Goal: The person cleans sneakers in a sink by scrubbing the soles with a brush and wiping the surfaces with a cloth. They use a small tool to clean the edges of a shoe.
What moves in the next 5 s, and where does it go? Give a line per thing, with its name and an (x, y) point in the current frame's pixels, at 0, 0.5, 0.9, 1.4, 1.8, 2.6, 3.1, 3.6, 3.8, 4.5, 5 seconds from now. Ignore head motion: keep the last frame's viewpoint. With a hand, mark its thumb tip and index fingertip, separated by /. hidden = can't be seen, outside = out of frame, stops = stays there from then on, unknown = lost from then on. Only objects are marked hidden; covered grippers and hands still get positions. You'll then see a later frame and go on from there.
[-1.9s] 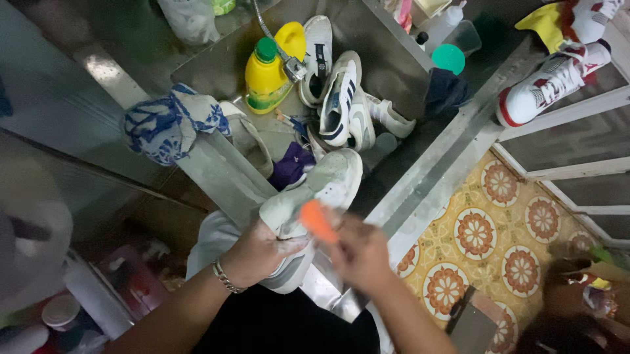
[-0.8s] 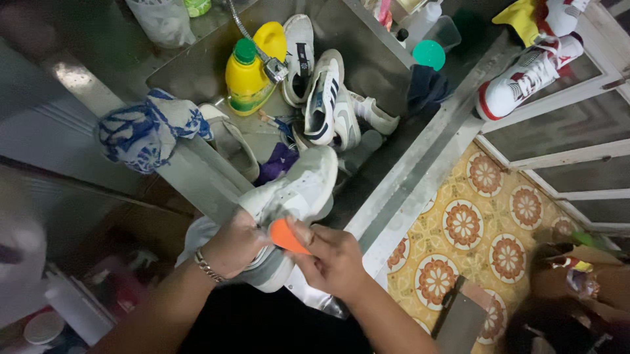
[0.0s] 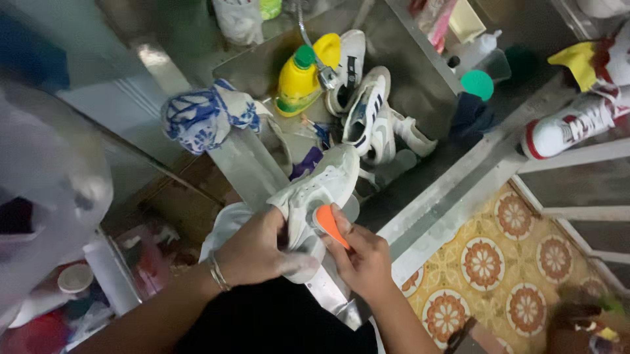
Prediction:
white and grey sneaker: (315, 202) (285, 213) (275, 222) (275, 225) (279, 231) (281, 226) (276, 219) (288, 215) (289, 225) (312, 228) (313, 226)
orange scrub brush: (330, 225) (288, 215) (289, 191) (284, 195) (290, 201) (300, 196) (316, 208) (299, 244) (323, 219) (316, 259) (304, 275)
left hand: (309, 256)/(309, 212) (286, 245)/(273, 221) (283, 243)/(275, 219) (284, 246)/(270, 219) (288, 251)/(273, 232) (284, 251)/(272, 227) (285, 271)/(263, 221) (285, 275)/(267, 236) (291, 282)/(270, 244) (297, 281)/(284, 269) (302, 275)/(298, 259)
right hand: (325, 238)/(332, 209) (293, 228)/(284, 205) (293, 211)/(278, 189) (287, 217)/(277, 195) (295, 213)/(282, 190) (303, 219)/(292, 198) (313, 229)/(300, 197) (319, 247)/(319, 230) (332, 231)/(333, 211) (312, 275)/(310, 251) (316, 277)/(312, 259)

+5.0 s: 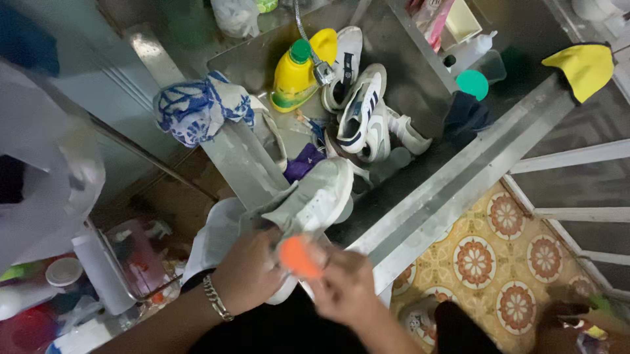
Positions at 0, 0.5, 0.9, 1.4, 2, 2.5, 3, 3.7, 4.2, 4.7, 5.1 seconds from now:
white and grey sneaker: (307, 211) (312, 217) (301, 207) (296, 202) (307, 194) (330, 233) (326, 239) stops
orange scrub brush: (298, 258) (294, 269) (352, 209) (373, 203) (393, 197) (407, 223) (379, 231) (334, 241) (375, 204) (329, 264) (380, 255)
left hand: (297, 259)/(292, 244) (302, 260)/(298, 250) (283, 257)/(285, 245) (297, 224)/(299, 209) (312, 217)/(315, 204) (357, 280)/(359, 254) (352, 289)/(355, 259) (349, 294)/(359, 259) (343, 297)/(351, 296) (354, 296)/(360, 283) (340, 300)/(339, 299)
right hand: (310, 259)/(306, 242) (306, 262)/(317, 238) (351, 226)/(359, 206) (336, 211)/(333, 192) (391, 213)/(393, 197) (404, 237)/(420, 214) (378, 250)/(386, 241) (356, 255)/(360, 237) (360, 234)/(368, 229) (358, 273)/(359, 261) (369, 274)/(369, 263)

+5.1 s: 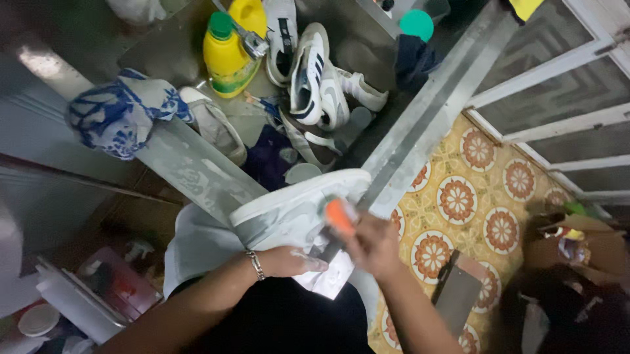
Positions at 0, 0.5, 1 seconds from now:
orange scrub brush: (340, 216) (308, 253) (322, 232)
right hand: (332, 237)/(329, 227) (331, 251)/(333, 247) (329, 246)/(331, 242)

